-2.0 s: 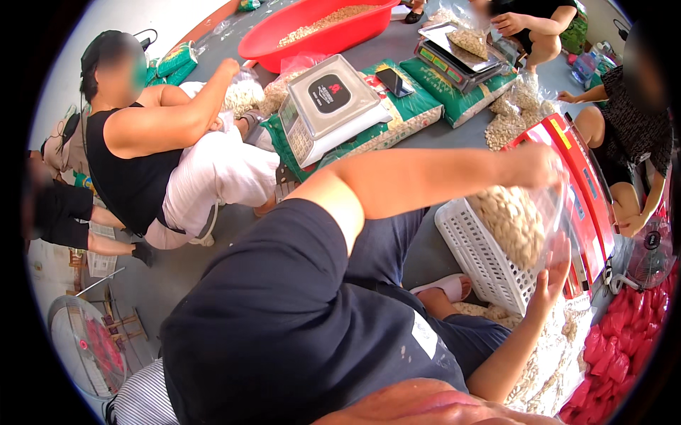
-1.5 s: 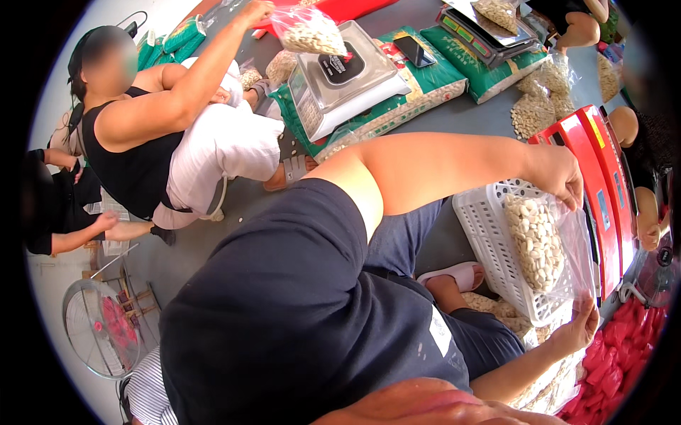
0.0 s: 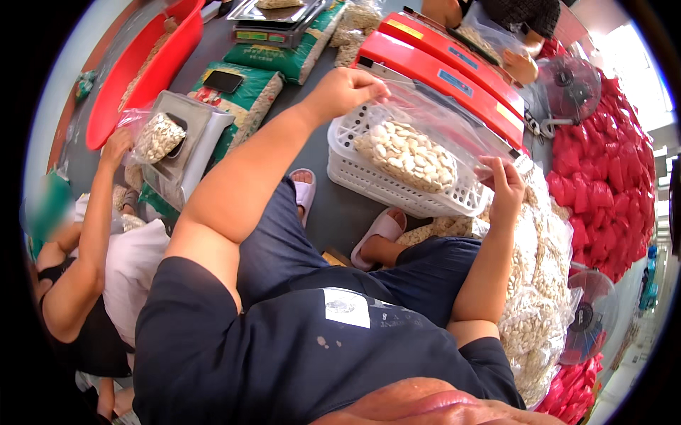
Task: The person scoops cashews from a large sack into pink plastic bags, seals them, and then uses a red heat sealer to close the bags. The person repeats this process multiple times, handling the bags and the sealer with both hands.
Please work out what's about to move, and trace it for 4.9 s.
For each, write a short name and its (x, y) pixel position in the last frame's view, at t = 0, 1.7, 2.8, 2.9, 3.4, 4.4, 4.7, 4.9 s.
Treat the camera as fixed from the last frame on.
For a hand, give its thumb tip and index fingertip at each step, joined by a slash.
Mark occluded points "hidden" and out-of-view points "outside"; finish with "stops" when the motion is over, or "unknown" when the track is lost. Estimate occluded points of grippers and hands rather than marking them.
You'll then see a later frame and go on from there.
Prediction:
clear plastic bag of cashews: (411, 152) (419, 160) (420, 155) (420, 155) (411, 154) (423, 155) (423, 156) (426, 165)
left hand: (382, 92)/(386, 93) (398, 93)/(392, 105) (398, 99)/(395, 104) (399, 100)/(396, 105) (403, 101)/(398, 109) (395, 95)/(393, 102) (391, 104)/(386, 101) (377, 121)/(373, 115)
right hand: (497, 160)/(490, 157) (485, 153)/(480, 160) (497, 148)/(499, 157) (469, 115)/(487, 106) (441, 119)/(453, 114) (492, 173)/(488, 177) (475, 171)/(477, 173) (476, 186)/(473, 187)

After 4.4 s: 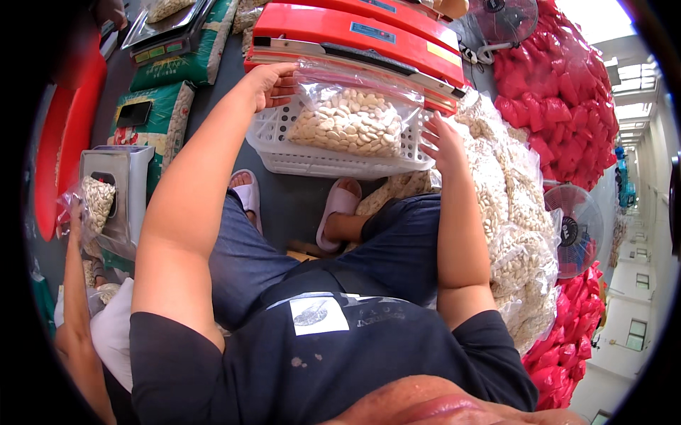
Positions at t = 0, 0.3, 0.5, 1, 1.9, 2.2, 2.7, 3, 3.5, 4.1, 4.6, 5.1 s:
clear plastic bag of cashews: (350, 118) (349, 120) (354, 131) (486, 224) hidden hidden hidden hidden hidden hidden hidden hidden
clear plastic bag of cashews: hidden hidden hidden hidden hidden (191, 240) (204, 220) (194, 231) (170, 117) (342, 127) (349, 119) (343, 117)
left hand: (299, 64)/(299, 73) (296, 76)/(290, 75) (283, 103)/(277, 97) (277, 61)/(281, 65) (153, 180)/(158, 174) (180, 262)/(164, 258) (196, 224)/(180, 212) (180, 225)/(179, 226) (114, 63)/(138, 67) (320, 71)/(329, 75) (300, 78)/(294, 77) (295, 67)/(292, 64)
right hand: (434, 114)/(429, 118) (413, 118)/(416, 120) (419, 137)/(416, 138) (532, 212)/(505, 232) (461, 242)/(458, 242) (438, 186)/(441, 194) (420, 181)/(423, 189) (425, 177)/(426, 184) (412, 136)/(413, 133) (379, 108)/(380, 103) (418, 97)/(416, 76) (406, 83)/(394, 81)

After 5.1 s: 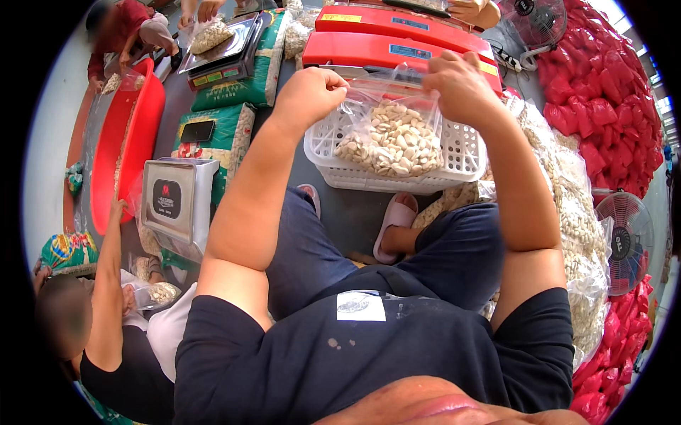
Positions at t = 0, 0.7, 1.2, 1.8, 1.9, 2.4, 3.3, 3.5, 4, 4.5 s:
clear plastic bag of cashews: (390, 133) (406, 121) (408, 130) (405, 126) (405, 126) (407, 145) (404, 145) (400, 144) (401, 139) (399, 138)
left hand: (344, 89)/(342, 87) (321, 63)/(330, 55) (324, 77)/(328, 87) (349, 88)/(350, 93) (348, 89)/(347, 96) (347, 77)/(351, 94) (343, 81)/(347, 98) (350, 87)/(350, 100) (349, 89)/(354, 96) (352, 92)/(355, 96)
right hand: (444, 97)/(433, 97) (500, 110)/(502, 105) (485, 124)/(486, 124) (479, 117)/(468, 111) (480, 115)/(466, 112) (491, 107)/(484, 123) (474, 107)/(468, 119) (463, 111)/(459, 121) (466, 113)/(459, 120) (449, 84)/(459, 69)

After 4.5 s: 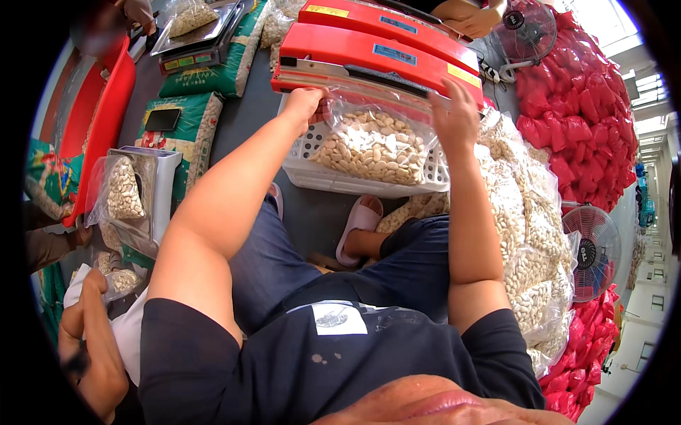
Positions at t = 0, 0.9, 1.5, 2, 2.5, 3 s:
clear plastic bag of cashews: (371, 142) (361, 145) (374, 141) (378, 156) (456, 187) (532, 365)
left hand: (327, 90)/(329, 95) (321, 88)/(322, 98) (329, 87)/(328, 96) (322, 112)/(316, 113) (312, 85)/(312, 96) (346, 96)/(344, 104)
right hand: (432, 93)/(444, 79) (378, 107)/(396, 84) (463, 132)/(453, 146) (453, 154)/(453, 164) (532, 179)/(516, 208) (561, 339)/(557, 337)

